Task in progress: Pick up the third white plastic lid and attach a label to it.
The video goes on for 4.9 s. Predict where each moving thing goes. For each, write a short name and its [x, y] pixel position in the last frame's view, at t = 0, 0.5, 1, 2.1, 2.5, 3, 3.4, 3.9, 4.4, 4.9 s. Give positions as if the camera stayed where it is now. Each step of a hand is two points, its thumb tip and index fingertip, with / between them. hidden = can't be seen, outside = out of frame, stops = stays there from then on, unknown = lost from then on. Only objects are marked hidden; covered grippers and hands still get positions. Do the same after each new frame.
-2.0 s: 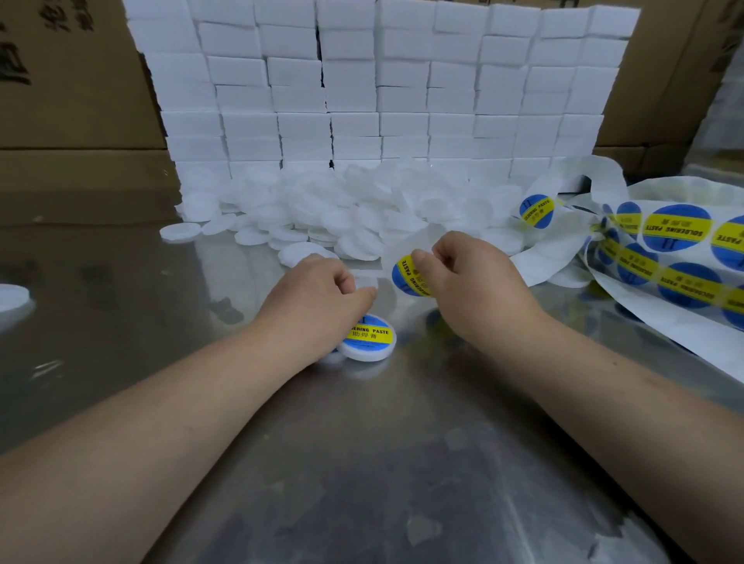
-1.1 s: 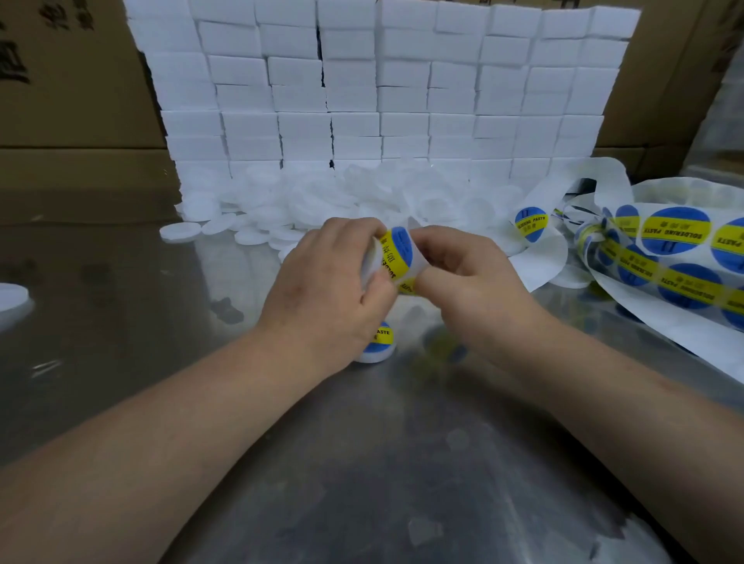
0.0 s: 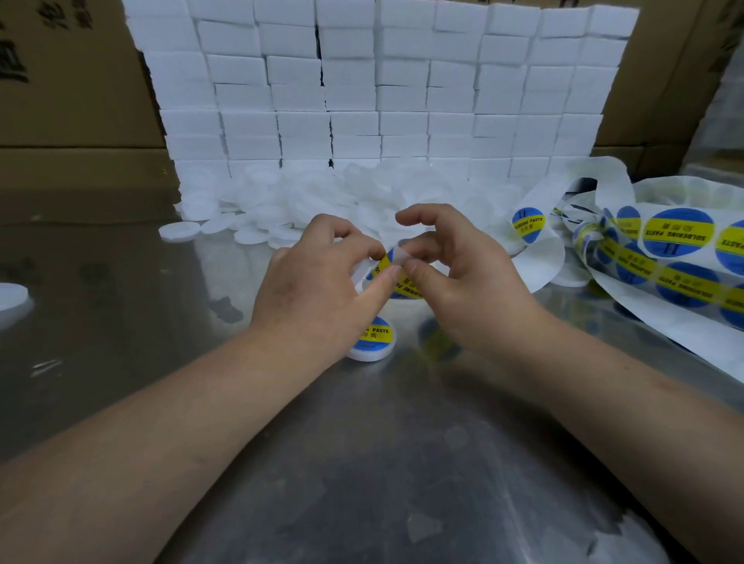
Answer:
white plastic lid: [360, 272] [302, 242] [326, 251] [356, 254] [363, 270] [362, 268] [363, 269] [364, 268] [361, 257] [354, 272]
round blue and yellow label: [387, 265] [344, 221] [389, 243] [361, 264] [368, 265] [368, 269] [369, 271] [370, 271] [362, 258] [356, 271]
round blue and yellow label: [408, 285] [439, 282] [440, 296] [422, 310] [426, 313] [426, 315] [427, 316] [428, 316] [444, 305] [420, 321]
left hand: [403, 261]/[387, 248] [316, 214]/[327, 235] [368, 221]/[345, 225] [340, 205]/[370, 197] [359, 218]/[392, 216] [389, 240]/[392, 215] [388, 244]/[392, 216] [388, 244]/[397, 217] [373, 218]/[372, 197] [368, 219]/[379, 239]
right hand: [399, 256]/[393, 225] [455, 249]/[431, 202] [425, 246]/[408, 274] [376, 260]/[378, 282] [385, 252]/[384, 283] [380, 255]/[388, 291] [380, 256]/[390, 292] [379, 254]/[390, 287] [424, 212]/[422, 281] [366, 265]/[388, 297]

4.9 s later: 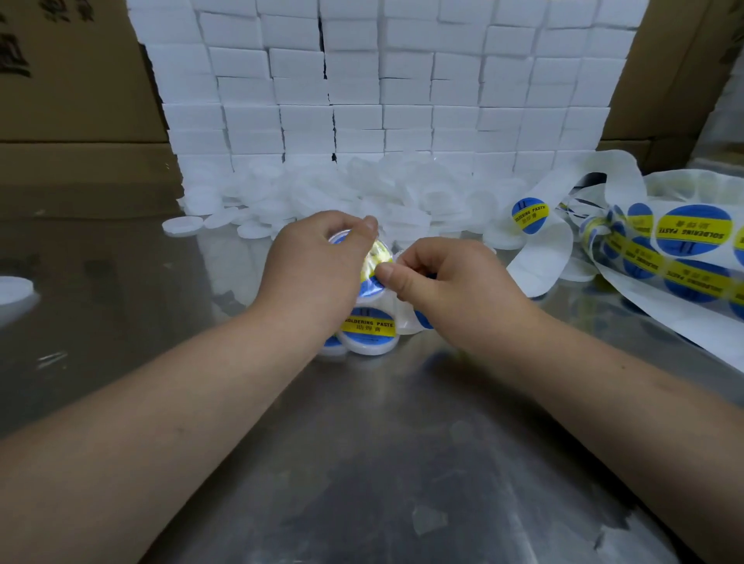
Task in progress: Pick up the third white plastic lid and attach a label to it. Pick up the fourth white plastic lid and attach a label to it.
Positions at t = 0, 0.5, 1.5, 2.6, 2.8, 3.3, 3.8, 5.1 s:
white backing strip of blue and yellow labels: [543, 244] [562, 245] [568, 250] [543, 235] [535, 240] [552, 252] [529, 244] [562, 252]
white plastic lid: [359, 265] [360, 317] stops
white plastic lid: [373, 275] [373, 275] [367, 275] [325, 243] [316, 236] hidden hidden [299, 232]
round blue and yellow label: [362, 264] [361, 313] stops
round blue and yellow label: [425, 315] [436, 268] [423, 282] [392, 218] [380, 216] [387, 201] [392, 232] [347, 207]
round blue and yellow label: hidden hidden hidden [429, 258] [423, 253] [412, 247] [417, 255] [461, 262]
left hand: [372, 212]/[384, 232] [350, 294]/[352, 309] [366, 259]/[374, 286] [364, 212]/[352, 248] [352, 207]/[340, 234] [347, 227]/[371, 207] [400, 239]/[383, 227] [332, 194]/[332, 217]
right hand: [371, 258]/[392, 291] [433, 256]/[401, 222] [429, 249]/[421, 234] [410, 222]/[434, 192] [407, 246]/[427, 247] [409, 245]/[416, 266] [415, 254]/[392, 238] [470, 240]/[428, 196]

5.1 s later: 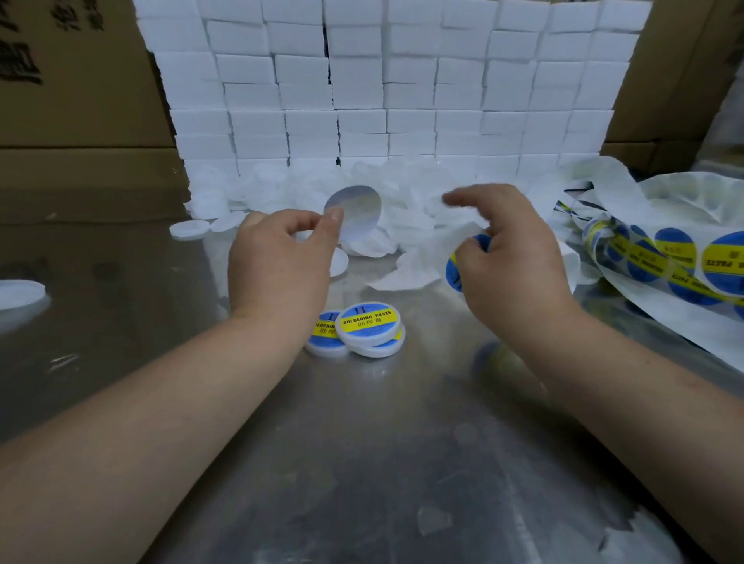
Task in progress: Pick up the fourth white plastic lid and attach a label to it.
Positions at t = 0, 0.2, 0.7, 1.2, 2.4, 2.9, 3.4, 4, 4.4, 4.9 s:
white backing strip of blue and yellow labels: [565, 256] [556, 254] [556, 254] [538, 246] [533, 244] [533, 245] [534, 245] [546, 249] [550, 248] [488, 215]
white plastic lid: [305, 236] [326, 241] [340, 252] [349, 226] [383, 242] [385, 243] [391, 245] [391, 248] [379, 241] [338, 310]
round blue and yellow label: [352, 212] [382, 225] [415, 242] [398, 229] [391, 244] [392, 247] [396, 248] [392, 248] [381, 240] [338, 305]
round blue and yellow label: [465, 265] [451, 284] [448, 284] [439, 285] [440, 297] [441, 300] [444, 302] [447, 278] [445, 271] [487, 199]
left hand: [337, 198]/[337, 221] [364, 209]/[354, 220] [394, 240]/[362, 201] [330, 227]/[319, 169] [380, 229]/[376, 197] [383, 232]/[381, 200] [388, 234]/[391, 198] [378, 225]/[387, 195] [361, 215]/[376, 191] [341, 262]/[355, 266]
right hand: [474, 244]/[432, 200] [454, 251]/[424, 262] [430, 228]/[422, 256] [415, 230]/[413, 249] [409, 235]/[413, 261] [411, 234]/[417, 264] [415, 234]/[423, 266] [425, 203]/[428, 245] [430, 213]/[429, 251] [494, 212]/[524, 144]

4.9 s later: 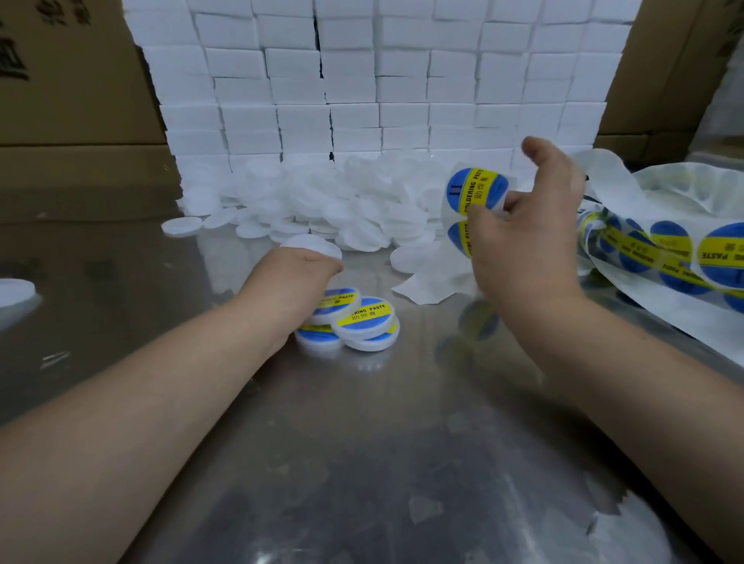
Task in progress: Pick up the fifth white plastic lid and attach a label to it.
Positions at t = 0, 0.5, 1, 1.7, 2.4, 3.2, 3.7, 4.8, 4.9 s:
white backing strip of blue and yellow labels: [479, 207] [442, 240] [429, 238] [404, 246] [411, 261] [440, 258] [441, 283] [430, 296] [429, 296]
white plastic lid: [331, 305] [300, 311] stops
white plastic lid: [312, 249] [312, 249] [314, 265] [333, 264] [360, 263] [304, 235] [330, 240] [360, 232] [361, 233]
round blue and yellow label: [331, 300] [311, 296] stops
round blue and yellow label: [478, 191] [440, 223] [424, 219] [387, 221] [385, 246] [355, 215] [394, 233] [377, 237] [378, 237]
round blue and yellow label: [464, 238] [442, 267] [432, 266] [416, 264] [413, 266] [450, 272] [446, 284] [433, 297] [434, 297]
left hand: [334, 257]/[348, 261] [300, 255]/[328, 270] [318, 261]/[328, 296] [339, 216]/[356, 200] [393, 244]/[376, 229] [326, 199]/[328, 224] [370, 214]/[346, 212] [345, 220]/[361, 181] [347, 214]/[363, 181]
right hand: [485, 204]/[514, 135] [444, 220]/[456, 194] [428, 217]/[457, 200] [417, 246]/[421, 179] [409, 250]/[391, 183] [461, 235]/[424, 207] [430, 197]/[411, 259] [395, 232]/[393, 248] [396, 232]/[395, 249]

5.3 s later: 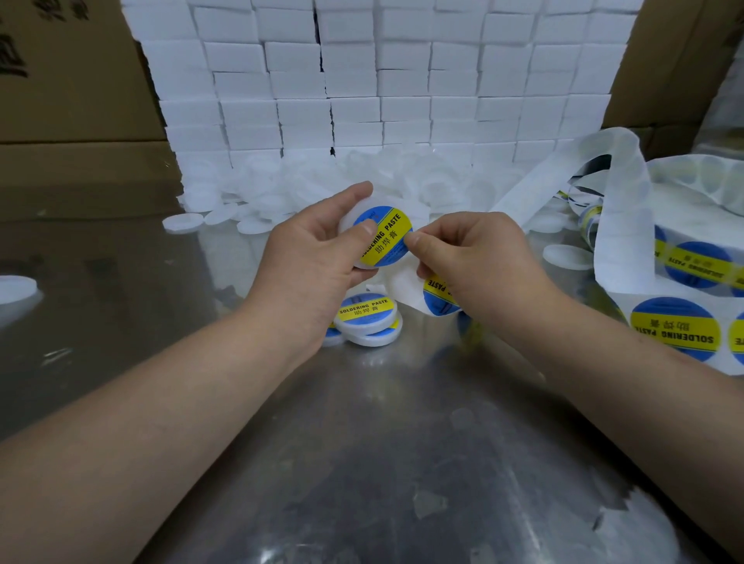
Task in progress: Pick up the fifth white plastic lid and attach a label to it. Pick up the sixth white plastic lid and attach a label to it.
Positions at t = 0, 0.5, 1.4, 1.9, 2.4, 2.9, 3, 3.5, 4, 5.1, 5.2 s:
white backing strip of blue and yellow labels: [436, 294] [437, 296] [444, 300] [427, 291] [471, 216] [470, 219] [464, 222] [457, 222] [451, 216] [411, 232] [409, 232]
white plastic lid: [374, 233] [377, 235] [388, 232] [388, 247] [312, 264] [327, 300] stops
white plastic lid: [416, 254] [416, 254] [416, 254] [416, 254] [416, 254] [416, 254] [416, 254] [424, 253] [365, 197] hidden hidden
round blue and yellow label: [381, 236] [382, 237] [392, 233] [389, 244] [314, 263] [327, 296] stops
round blue and yellow label: [441, 295] [442, 298] [450, 302] [428, 291] [475, 215] [477, 200] [469, 204] [461, 203] [454, 191] [393, 204] [389, 205]
left hand: [373, 213]/[376, 176] [378, 215]/[377, 174] [389, 224]/[406, 177] [378, 219]/[393, 188] [294, 231]/[330, 228] [339, 245]/[363, 250] [362, 246]/[388, 252] [420, 252]/[414, 250] [388, 195]/[388, 205] [362, 205]/[377, 198] [383, 218]/[383, 212]
right hand: [402, 225]/[403, 252] [403, 224]/[412, 261] [402, 222]/[426, 264] [391, 231]/[407, 259] [481, 206]/[471, 162] [471, 205]/[510, 151] [471, 204]/[505, 158] [461, 200]/[495, 161] [460, 190]/[478, 194] [419, 235]/[394, 230] [412, 235]/[391, 222]

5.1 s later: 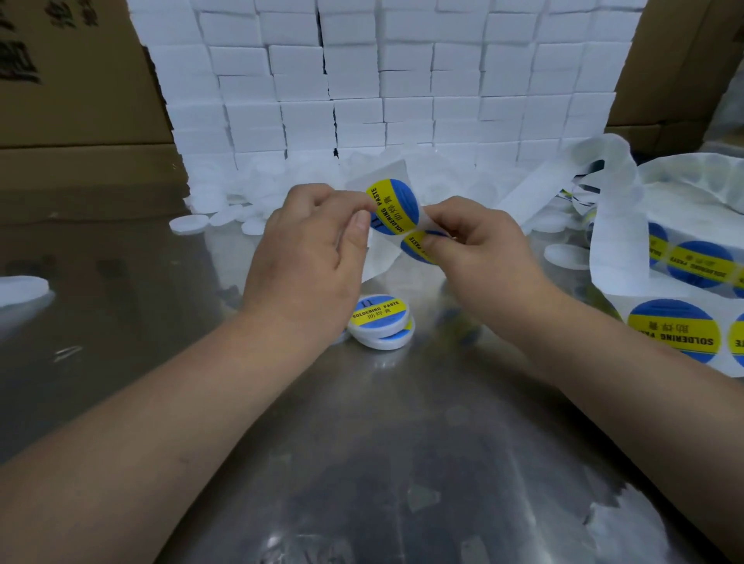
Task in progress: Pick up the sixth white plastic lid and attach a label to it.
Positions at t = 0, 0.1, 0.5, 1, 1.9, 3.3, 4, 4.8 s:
white backing strip of blue and yellow labels: [409, 233] [407, 233] [416, 242] [421, 243] [430, 250] [421, 297] [425, 301] [427, 301]
white plastic lid: hidden hidden [362, 250] [366, 253] [307, 225] [345, 238] [358, 244] [360, 246]
round blue and yellow label: [392, 206] [387, 206] [389, 223] [393, 240] [360, 202] [363, 239] [367, 244] [367, 245]
left hand: [360, 207]/[376, 200] [381, 219]/[382, 213] [398, 239]/[388, 203] [409, 240]/[399, 220] [338, 192]/[343, 213] [332, 184]/[354, 163] [385, 220]/[385, 188] [385, 222]/[388, 192]
right hand: [418, 236]/[393, 231] [411, 236]/[389, 223] [412, 240]/[407, 192] [406, 243]/[399, 190] [444, 235]/[406, 237] [387, 236]/[380, 257] [387, 234]/[389, 267] [390, 233]/[397, 270]

